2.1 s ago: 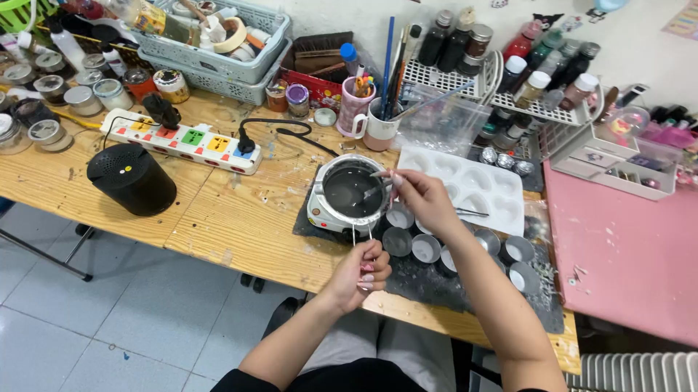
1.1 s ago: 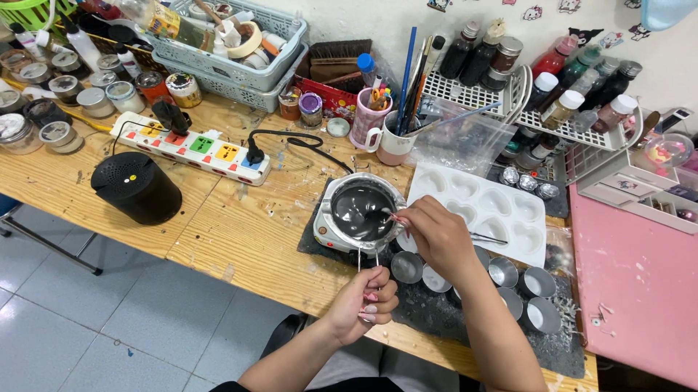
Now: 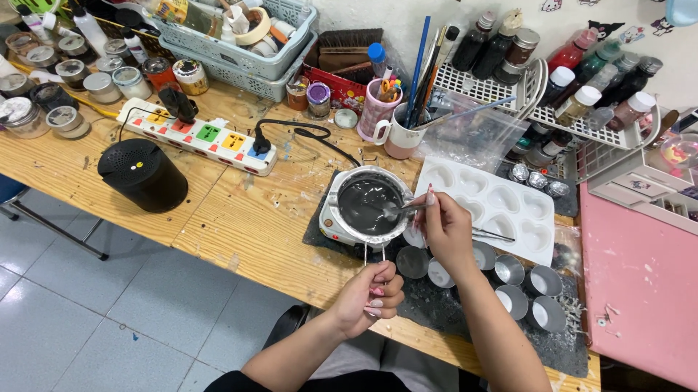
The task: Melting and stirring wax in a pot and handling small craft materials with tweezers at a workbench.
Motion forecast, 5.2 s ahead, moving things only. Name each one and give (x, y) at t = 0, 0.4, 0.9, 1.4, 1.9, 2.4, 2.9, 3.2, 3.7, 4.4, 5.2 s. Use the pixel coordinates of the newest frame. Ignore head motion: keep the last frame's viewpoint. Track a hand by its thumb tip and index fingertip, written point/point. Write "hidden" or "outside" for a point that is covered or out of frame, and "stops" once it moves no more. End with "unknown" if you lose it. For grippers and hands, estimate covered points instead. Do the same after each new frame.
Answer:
metal spoon: (408, 208) (394, 205) (408, 207) (401, 213) (398, 212) (388, 227) (385, 232) (386, 232) (388, 232) (407, 208) (610, 323)
right hand: (428, 197)/(415, 204) (441, 192)/(423, 198) (432, 207)/(425, 208) (436, 195)/(420, 205) (444, 199)/(430, 204) (421, 232)/(413, 234) (413, 248)/(414, 248) (412, 249)/(410, 251) (419, 244)/(412, 249) (465, 193)/(446, 201) (656, 360)/(636, 354)

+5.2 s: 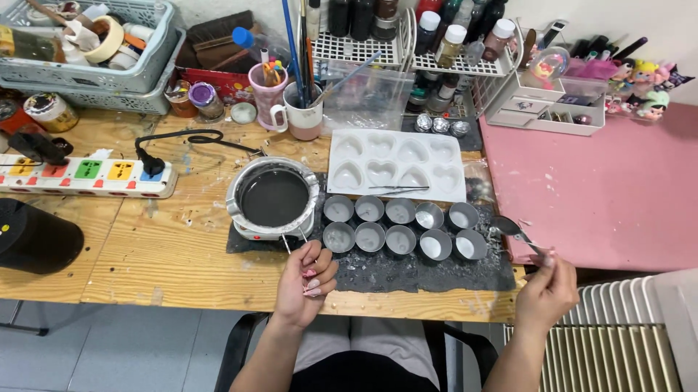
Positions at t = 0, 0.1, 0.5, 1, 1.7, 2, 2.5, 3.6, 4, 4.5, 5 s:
metal spoon: (523, 237) (527, 236) (473, 205) (310, 206) (314, 218) (310, 217) (309, 209) (309, 211) (306, 213) (316, 207) (311, 215)
left hand: (309, 243)/(304, 265) (308, 245)/(305, 266) (310, 252)/(307, 273) (317, 256)/(313, 277) stops
right hand: (562, 257)/(549, 257) (555, 260)/(549, 256) (536, 238)/(514, 230) (335, 215)/(331, 210) (355, 209)/(344, 213) (354, 211)/(343, 212) (330, 207)/(324, 205) (330, 208)/(326, 209) (350, 198)/(337, 204) (359, 197)/(353, 199) (332, 214)/(327, 214)

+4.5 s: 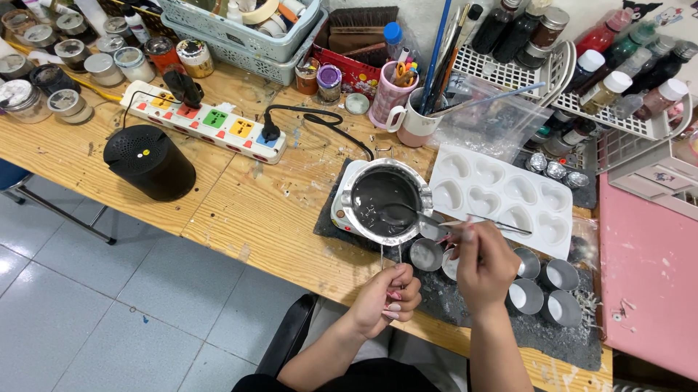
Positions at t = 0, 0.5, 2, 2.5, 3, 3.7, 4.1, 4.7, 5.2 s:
metal spoon: (423, 219) (411, 223) (391, 239) (403, 230) (430, 226) (635, 314) (610, 288) (426, 222) (410, 223)
left hand: (402, 265)/(392, 286) (404, 265)/(394, 286) (398, 268)/(407, 288) (403, 264)/(393, 286) (404, 265)/(393, 285) (396, 264)/(388, 285) (399, 265)/(390, 286) (402, 269)/(392, 290) (403, 270)/(392, 291)
right hand: (476, 224)/(465, 223) (435, 230)/(427, 228) (418, 273)/(419, 273) (444, 247)/(441, 246) (500, 232)/(481, 234) (676, 361)/(665, 349) (670, 342)/(648, 329) (438, 236)/(438, 229) (466, 221)/(450, 224)

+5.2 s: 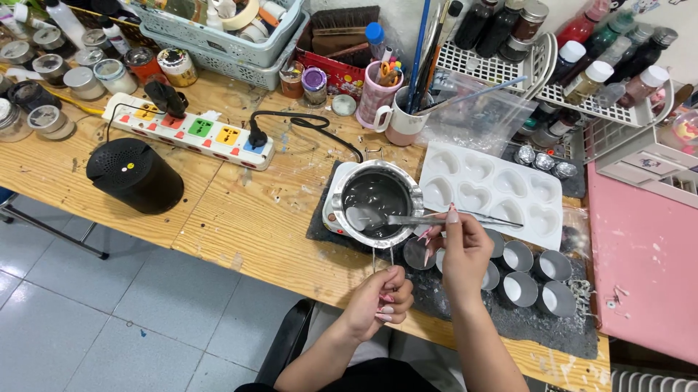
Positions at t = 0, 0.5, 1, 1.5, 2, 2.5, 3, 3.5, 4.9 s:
metal spoon: (398, 220) (414, 216) (398, 220) (416, 203) (402, 219) (397, 216) (393, 211) stops
left hand: (394, 267)/(384, 289) (394, 266)/(384, 288) (394, 266)/(384, 288) (394, 266)/(385, 287) (393, 265)/(383, 286) (393, 262)/(385, 282) (393, 255)/(387, 273) stops
right hand: (453, 214)/(438, 218) (436, 220)/(435, 217) (448, 212)/(432, 216) (450, 214)/(445, 214) (424, 235)/(423, 229) (424, 223)/(421, 219) (418, 219)/(416, 212) (413, 213)/(411, 204) (421, 209)/(417, 205)

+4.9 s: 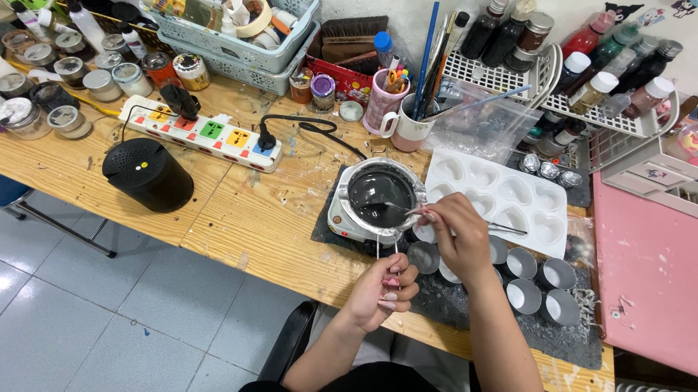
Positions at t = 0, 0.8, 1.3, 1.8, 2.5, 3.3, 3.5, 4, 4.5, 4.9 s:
metal spoon: (404, 211) (404, 210) (414, 217) (421, 208) (407, 219) (409, 223) (404, 220) (409, 210) stops
right hand: (426, 211)/(422, 206) (445, 204)/(431, 208) (461, 213)/(446, 217) (447, 219)/(448, 216) (461, 213)/(445, 218) (437, 233)/(437, 233) (418, 238)/(423, 235) (442, 212)/(434, 211) (470, 208)/(455, 210) (443, 224)/(442, 222)

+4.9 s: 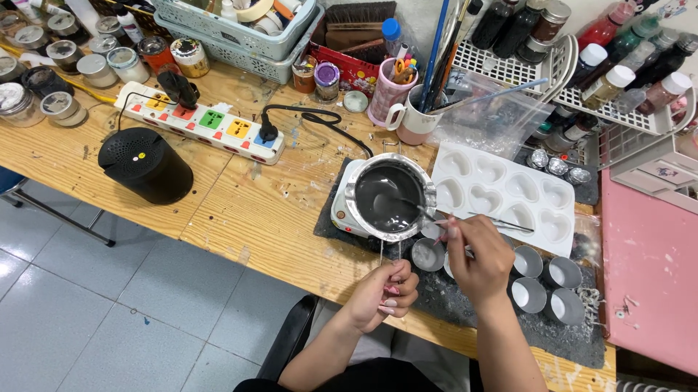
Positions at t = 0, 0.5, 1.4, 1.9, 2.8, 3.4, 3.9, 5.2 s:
metal spoon: (420, 210) (410, 214) (411, 216) (413, 212) (433, 216) (416, 216) (415, 215) (396, 234)
right hand: (451, 222)/(450, 221) (465, 213)/(448, 217) (447, 223)/(440, 223) (465, 213)/(450, 215) (497, 207)/(484, 213) (452, 220)/(444, 221) (475, 214)/(458, 217) (429, 275)/(433, 275)

